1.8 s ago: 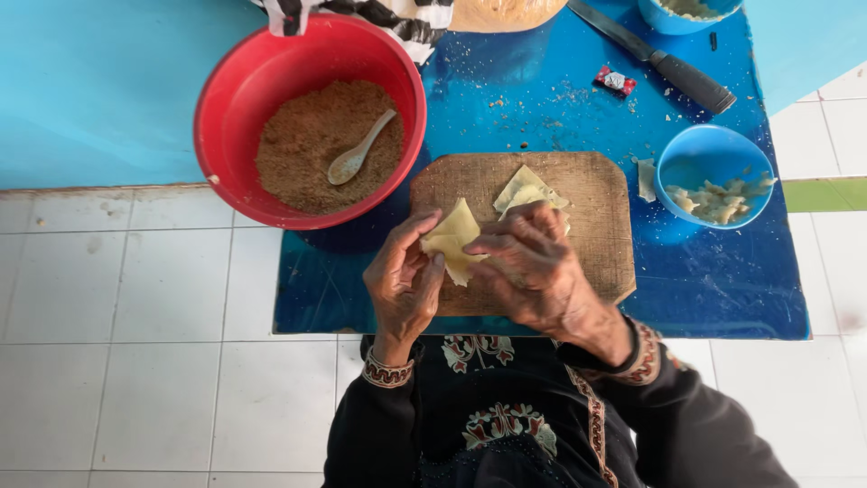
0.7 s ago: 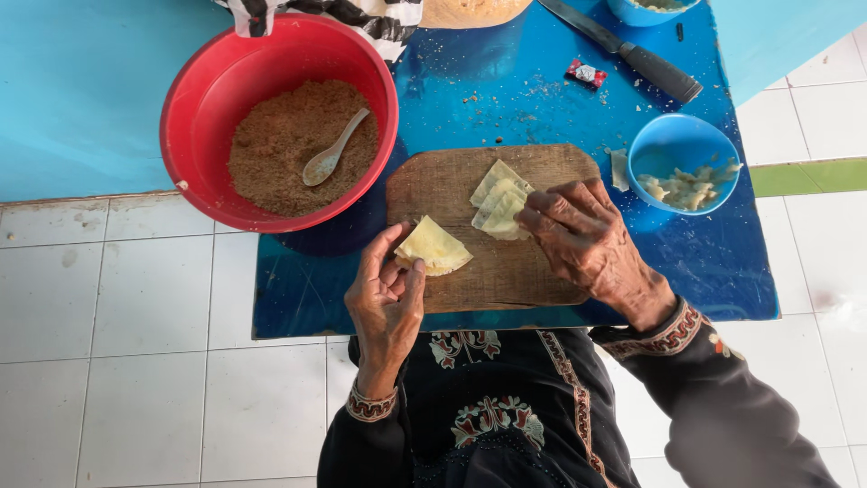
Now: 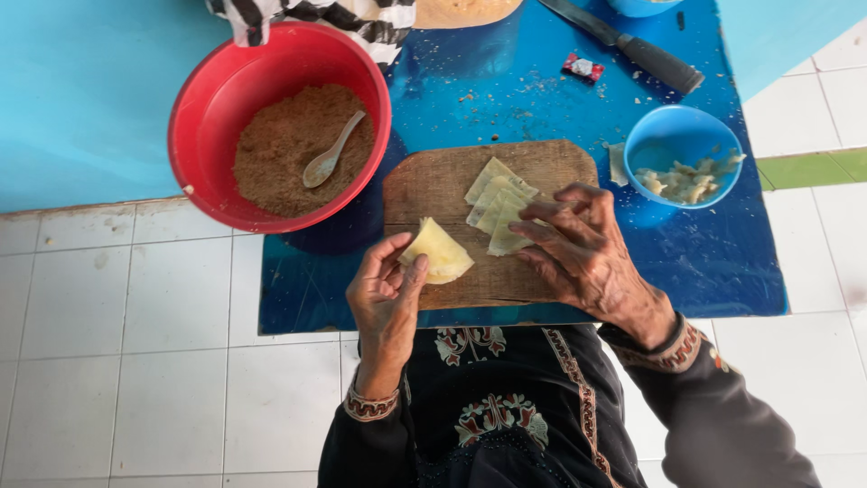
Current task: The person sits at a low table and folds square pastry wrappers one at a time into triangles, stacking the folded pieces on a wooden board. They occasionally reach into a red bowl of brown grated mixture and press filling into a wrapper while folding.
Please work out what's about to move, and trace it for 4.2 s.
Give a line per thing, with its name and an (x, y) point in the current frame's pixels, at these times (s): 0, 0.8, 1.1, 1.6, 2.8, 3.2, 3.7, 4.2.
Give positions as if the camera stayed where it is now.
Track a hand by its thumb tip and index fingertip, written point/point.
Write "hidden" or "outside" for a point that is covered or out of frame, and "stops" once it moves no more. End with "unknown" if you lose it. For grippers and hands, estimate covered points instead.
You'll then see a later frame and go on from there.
stack of pale yellow pastry wrappers: (436, 252) (427, 254) (428, 260) (436, 271) (423, 283) stops
thin pastry wrapper: (511, 228) (488, 226) (488, 226) (488, 226) hidden hidden hidden hidden
thin pastry wrapper: hidden hidden hidden (443, 259) (485, 244) (485, 253) stops
left hand: (423, 261)/(409, 239) (428, 276)/(409, 243) (431, 276)/(408, 244) (425, 278)/(404, 252) (411, 295)/(394, 277) stops
right hand: (528, 258)/(519, 228) (439, 284)/(444, 265) (446, 272)/(449, 263) (486, 255)/(482, 243) (529, 245)/(530, 234) (510, 284)/(510, 264) (511, 231)/(514, 218) (503, 230)/(499, 211)

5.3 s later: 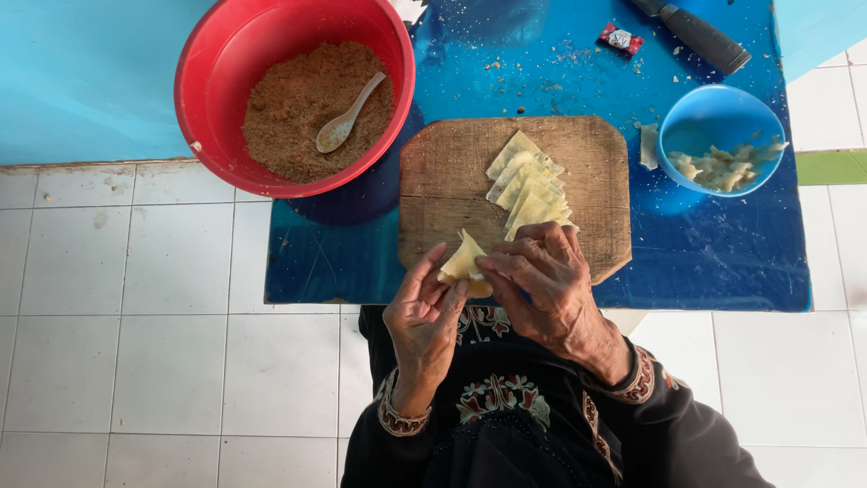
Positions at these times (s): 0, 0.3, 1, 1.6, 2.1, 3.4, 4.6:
stack of pale yellow pastry wrappers: (463, 262) (474, 269) (475, 267) (475, 267) (482, 268) (472, 271) (476, 293)
left hand: (465, 284)/(440, 244) (474, 286)/(450, 245) (463, 282)/(444, 251) (462, 279)/(445, 251) (474, 299)/(445, 249) (460, 284)/(444, 261) (484, 315)/(462, 278)
right hand: (485, 276)/(484, 254) (496, 279)/(496, 258) (563, 254)/(551, 232) (551, 269)/(548, 246) (483, 308)/(492, 271) (562, 278)/(559, 263) (495, 319)/(501, 296)

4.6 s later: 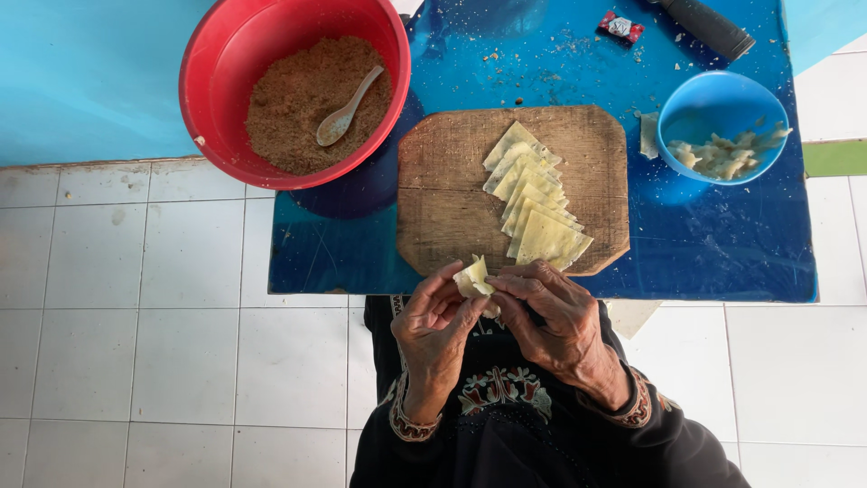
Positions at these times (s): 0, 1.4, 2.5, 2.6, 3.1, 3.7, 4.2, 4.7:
stack of pale yellow pastry wrappers: (473, 279) (474, 285) (465, 293) (460, 292) (475, 290) (467, 274) (465, 264) (512, 281)
thin pastry wrapper: hidden hidden (607, 230) (583, 231) (563, 263) stops
left hand: (482, 301)/(460, 265) (460, 296)/(447, 275) (453, 299)/(443, 276) (448, 298)/(438, 275) (463, 298)/(455, 278) (452, 278)/(442, 259) (454, 269)/(436, 249) (489, 292)/(493, 277)
right hand: (491, 303)/(496, 281) (565, 279)/(566, 254) (617, 243)/(622, 239) (594, 245)/(593, 241) (577, 292)/(565, 274) (653, 266)/(655, 252) (689, 228)/(707, 191) (513, 322)/(532, 284)

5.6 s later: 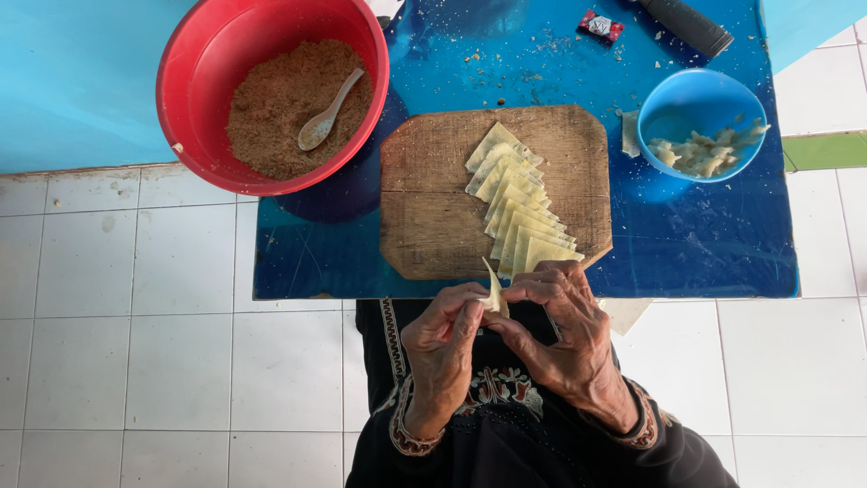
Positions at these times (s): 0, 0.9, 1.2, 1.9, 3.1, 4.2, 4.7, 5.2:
stack of pale yellow pastry wrappers: (493, 291) (491, 304) (473, 317) (377, 319) (389, 269) (424, 204) (408, 206) (418, 204)
thin pastry wrapper: hidden hidden (515, 299) (403, 250) (413, 241) hidden hidden hidden
left hand: (475, 307)/(484, 296) (471, 318)/(486, 310) (426, 311)/(444, 310) (324, 330)/(343, 320) (356, 273)/(354, 262) (433, 246)/(420, 217) (411, 240)/(376, 207) (405, 241)/(402, 225)
right hand: (499, 323)/(514, 292) (500, 329)/(513, 308) (532, 302)/(526, 285) (411, 271)/(407, 251) (423, 276)/(430, 258) (490, 209)/(496, 198) (421, 230)/(414, 215) (426, 242)/(416, 225)

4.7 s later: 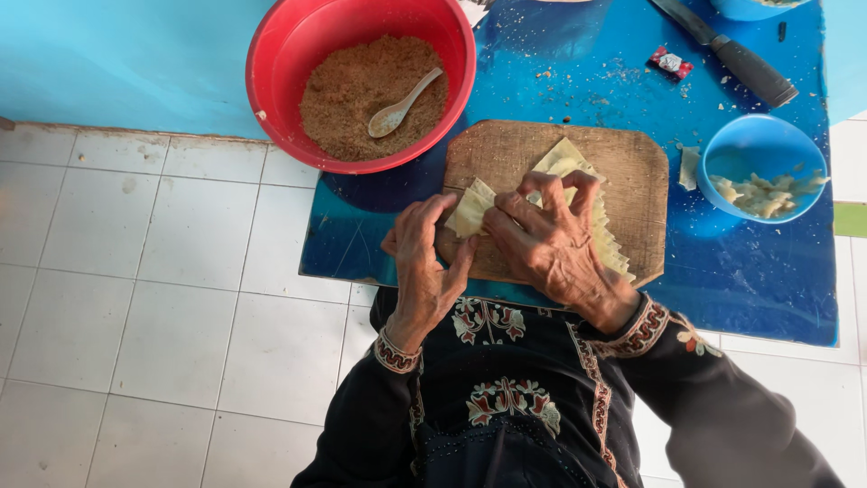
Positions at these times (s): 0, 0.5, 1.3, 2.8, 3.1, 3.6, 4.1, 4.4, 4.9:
left hand: (477, 240)/(452, 203) (468, 241)/(471, 224) (561, 294)/(553, 252) (583, 305)/(574, 279) (574, 285)/(569, 273) (572, 280)/(566, 276) (574, 264)/(552, 242) (574, 264)/(548, 251) (575, 267)/(549, 254)
right hand: (491, 232)/(491, 216) (495, 244)/(491, 226) (755, 239)/(768, 212) (611, 284)/(620, 268) (576, 279)/(595, 262) (559, 251)/(581, 190) (556, 233)/(582, 171) (555, 216)/(584, 161) (558, 193)/(581, 144)

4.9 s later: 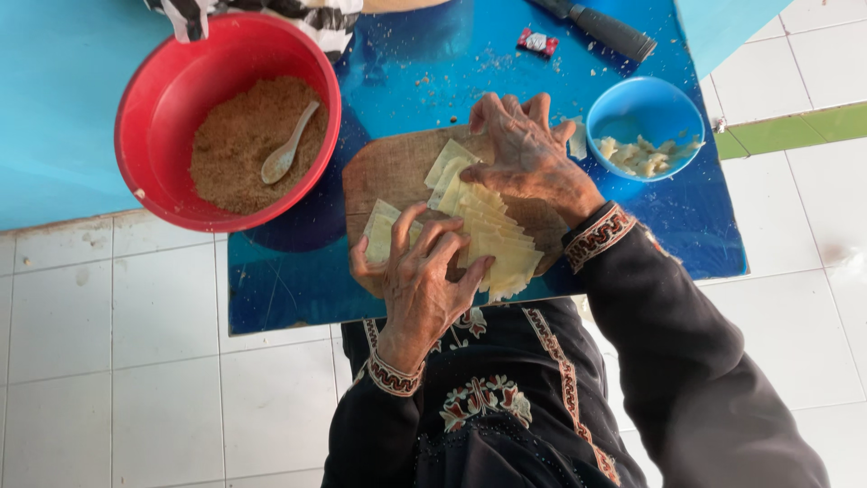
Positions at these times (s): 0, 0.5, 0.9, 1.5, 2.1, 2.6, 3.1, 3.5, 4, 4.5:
left hand: (495, 258)/(468, 251) (491, 255)/(467, 248) (490, 256)/(469, 245) (475, 241)/(459, 223) (480, 239)/(451, 207) (485, 242)/(450, 209) (485, 246)/(452, 218) stops
right hand: (468, 186)/(477, 133) (618, 167)/(611, 141) (640, 196)/(653, 167) (624, 204)/(647, 177) (626, 174)/(638, 165) (495, 241)/(500, 228) (459, 205)/(474, 184) (465, 162)/(475, 148) (458, 180)/(469, 149) (451, 144)/(460, 108)

